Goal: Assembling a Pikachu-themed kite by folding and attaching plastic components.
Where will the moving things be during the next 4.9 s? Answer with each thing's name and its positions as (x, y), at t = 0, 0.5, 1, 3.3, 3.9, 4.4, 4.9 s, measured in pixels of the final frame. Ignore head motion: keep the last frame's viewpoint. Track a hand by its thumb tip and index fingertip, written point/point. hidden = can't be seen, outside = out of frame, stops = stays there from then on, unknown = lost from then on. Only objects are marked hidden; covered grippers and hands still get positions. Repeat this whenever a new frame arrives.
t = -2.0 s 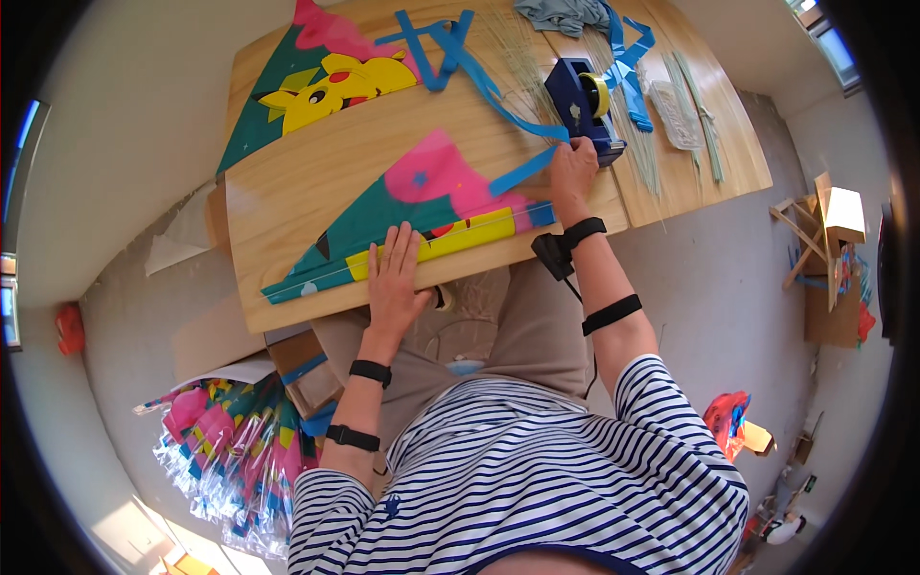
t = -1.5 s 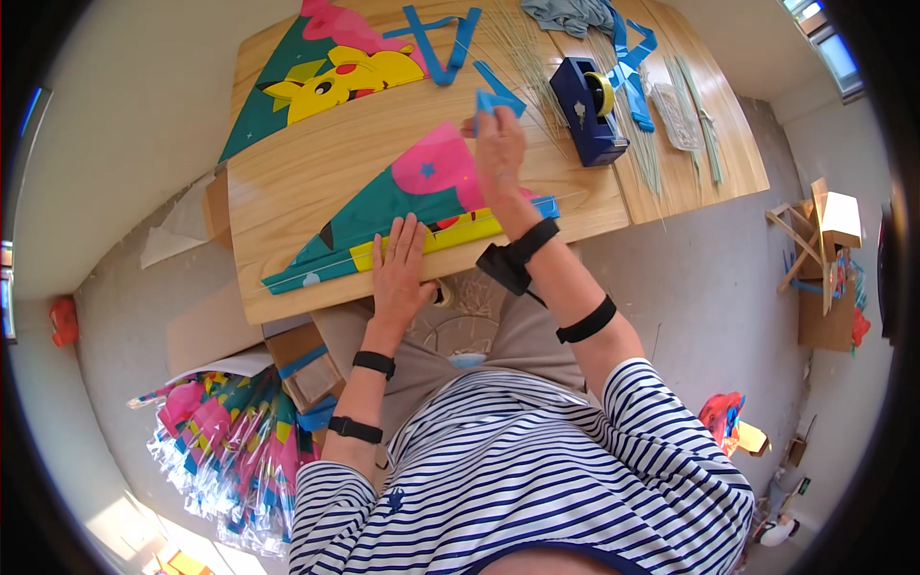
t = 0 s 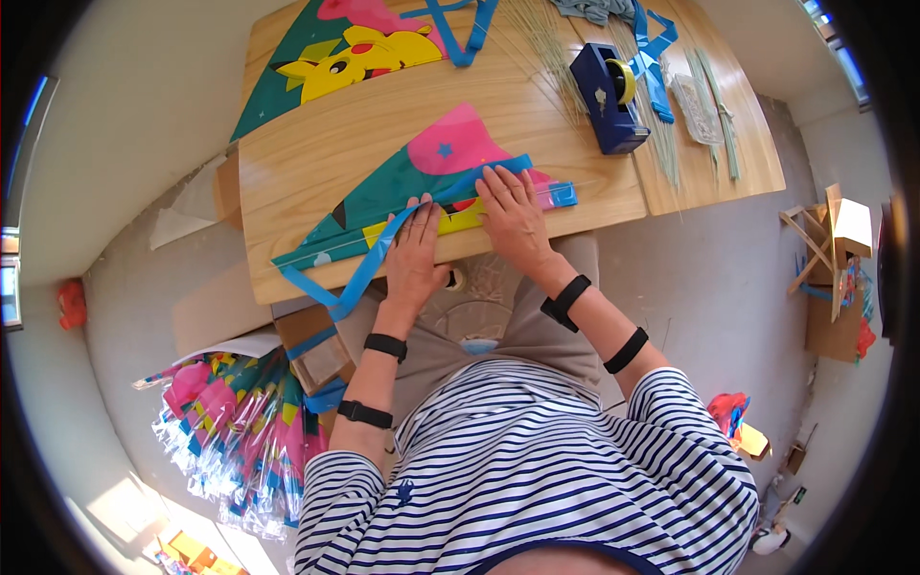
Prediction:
blue plastic tail ribbon: (401, 220) (389, 203) (386, 203) (415, 206) (402, 205) (424, 191) (391, 191)
left hand: (446, 262)/(439, 204) (445, 262)/(438, 206) (441, 257)/(437, 207) (399, 215)/(390, 222) (380, 212)/(370, 216) (412, 162)/(420, 154) (485, 159)/(479, 156)
right hand: (485, 215)/(484, 182) (440, 239)/(451, 184) (435, 251)/(447, 185) (430, 253)/(446, 185) unknown

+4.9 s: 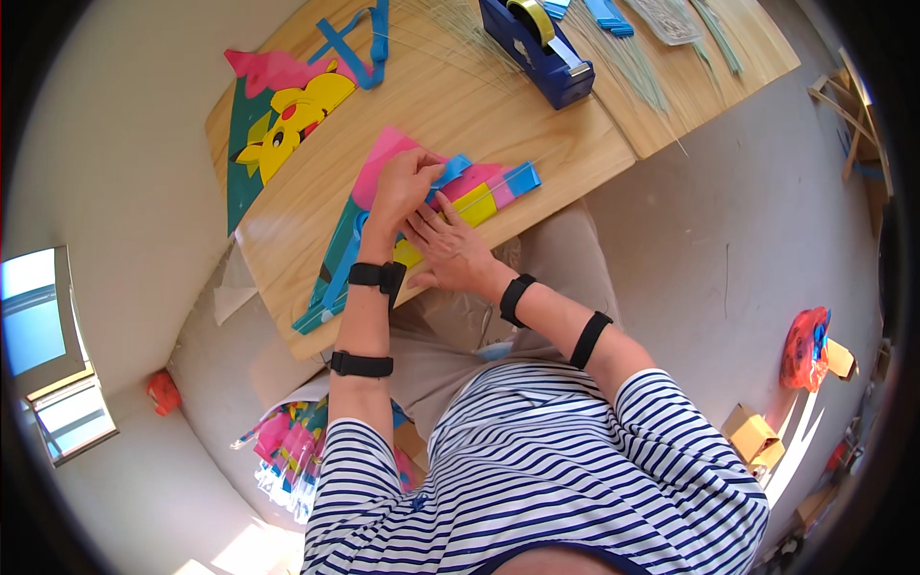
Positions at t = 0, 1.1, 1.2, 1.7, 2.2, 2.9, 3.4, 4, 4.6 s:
folded teal, pink and yellow Pikachu kite: (410, 218) (394, 235) (391, 239) (396, 235) (396, 235) (395, 235) hidden hidden (397, 223)
blue plastic tail ribbon: (359, 237) (358, 263) (356, 269) (378, 245) (379, 250) (374, 258) (380, 256) (376, 248) (375, 244)
left hand: (438, 168)/(434, 165) (297, 313)/(297, 307) (276, 337)/(277, 328) (376, 264)/(363, 248) (376, 272)/(361, 270) (360, 277)/(351, 277) (371, 282)/(357, 279) (353, 277)/(344, 274) (339, 265)/(332, 259)

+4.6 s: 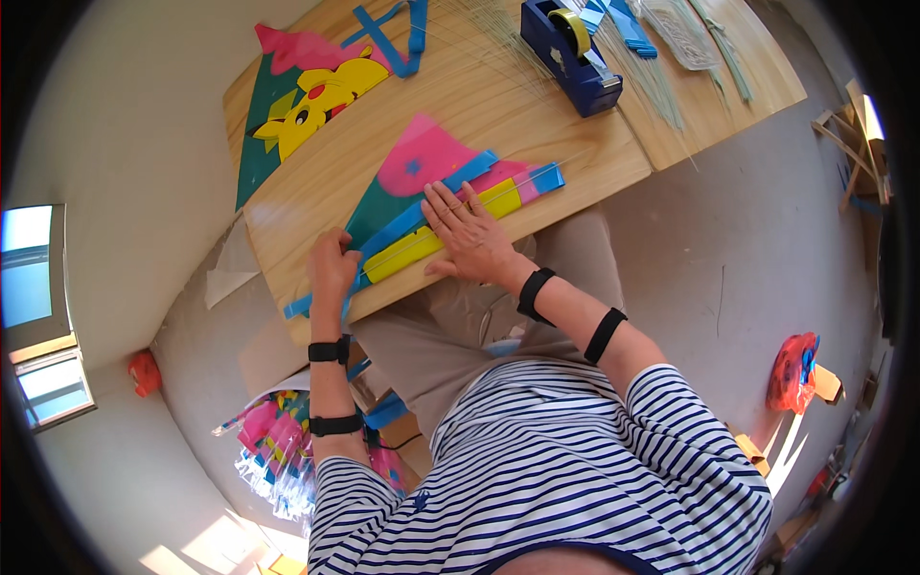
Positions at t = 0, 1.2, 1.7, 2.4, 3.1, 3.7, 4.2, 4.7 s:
blue plastic tail ribbon: (391, 231) (377, 242) (381, 237) (373, 246) (370, 253) (387, 258) stops
left hand: (350, 251)/(344, 243) (483, 168)/(474, 160) (486, 164)/(474, 159) (344, 293)/(331, 288) (336, 289)/(329, 289) (362, 312)/(350, 308) (360, 312)/(350, 315) (340, 305)/(332, 303)

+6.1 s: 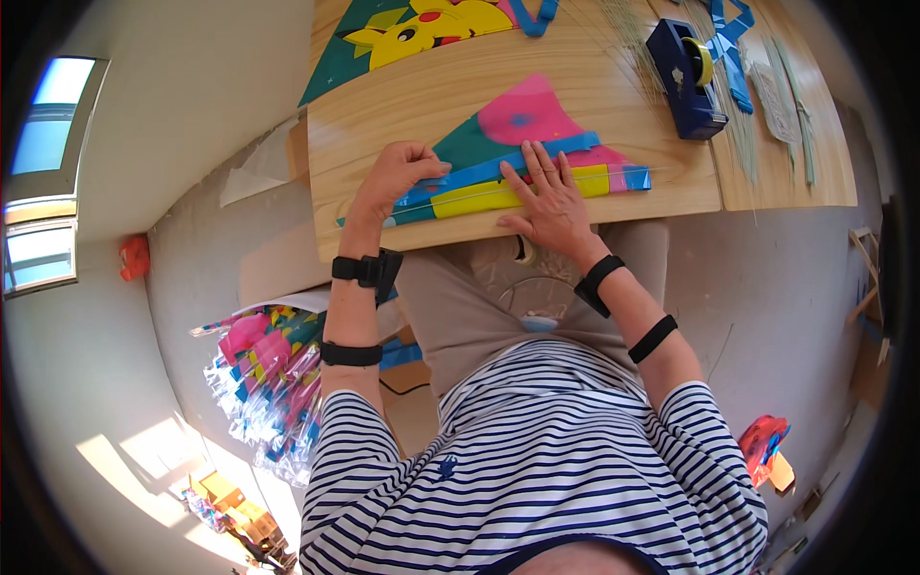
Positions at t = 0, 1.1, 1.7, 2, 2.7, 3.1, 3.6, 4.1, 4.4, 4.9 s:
blue plastic tail ribbon: (482, 170) (498, 166) (510, 159) (510, 159) (515, 156) (519, 159) (525, 157) (512, 162) (506, 164) (497, 168)
left hand: (446, 165)/(437, 171) (488, 151)/(482, 165) (492, 168)/(490, 162) (494, 162)/(487, 159) (497, 163)/(491, 163) (503, 163)/(491, 165) (505, 165)/(493, 166) (500, 163)/(490, 164) (491, 173)/(487, 168) (430, 197)/(434, 192)

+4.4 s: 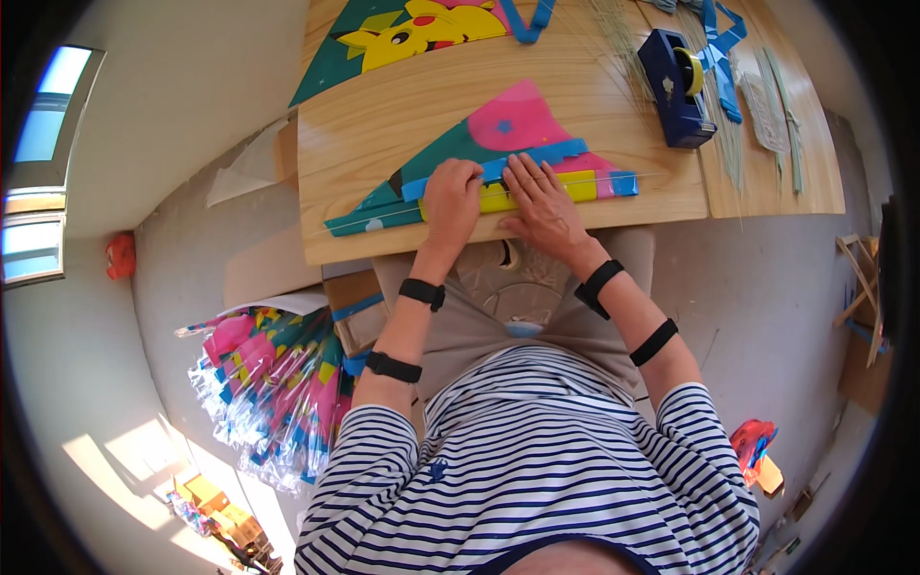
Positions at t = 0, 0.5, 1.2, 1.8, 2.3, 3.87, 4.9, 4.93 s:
folded teal, pink and yellow Pikachu kite: (487, 172) (485, 174) (483, 175) (483, 164) (482, 161) (481, 156) (474, 158) (474, 158)
blue plastic tail ribbon: (493, 170) (485, 173) (483, 172) (578, 145) hidden hidden hidden hidden
left hand: (479, 178)/(475, 173) (417, 201)/(422, 196) (429, 216)/(422, 199) (413, 186)/(412, 185) (420, 181)/(413, 177) (465, 216)/(460, 169) (347, 206)/(347, 208) (347, 206)/(347, 209)
right hand: (503, 223)/(508, 170) (505, 220)/(508, 171) (520, 196)/(511, 174) (511, 168)/(512, 160) (506, 161)/(506, 150) (514, 203)/(521, 152) unknown

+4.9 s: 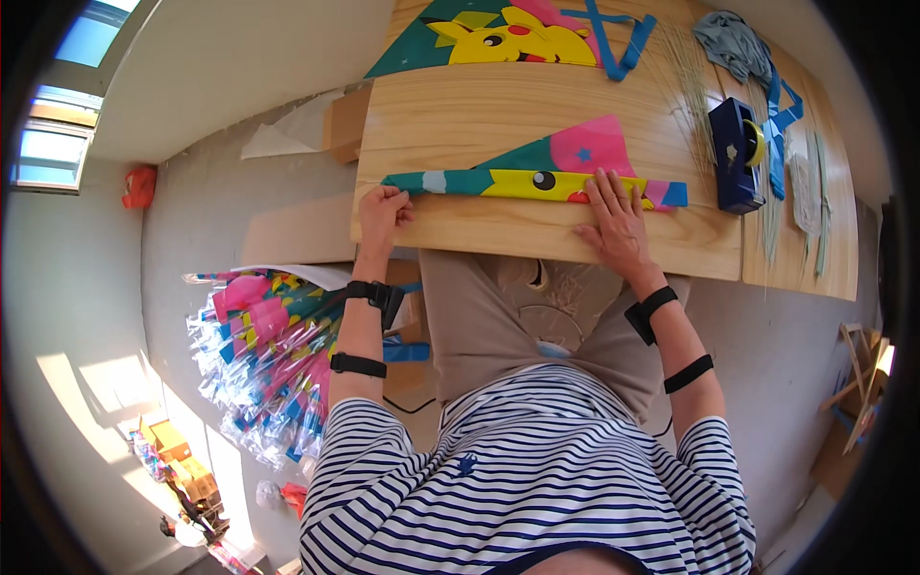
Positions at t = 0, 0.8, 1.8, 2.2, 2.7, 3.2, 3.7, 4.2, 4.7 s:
folded teal, pink and yellow Pikachu kite: (540, 175) (542, 190) (554, 200) (551, 191) (548, 186) (555, 181) (557, 204) (544, 202) (550, 207)
left hand: (405, 191)/(403, 193) (482, 226)/(477, 187) (510, 232)/(510, 203) (497, 204)/(503, 195) (496, 192)/(498, 177) (552, 227)/(557, 184) (543, 246)/(551, 204) (552, 246)/(551, 205) (555, 245)/(552, 205)

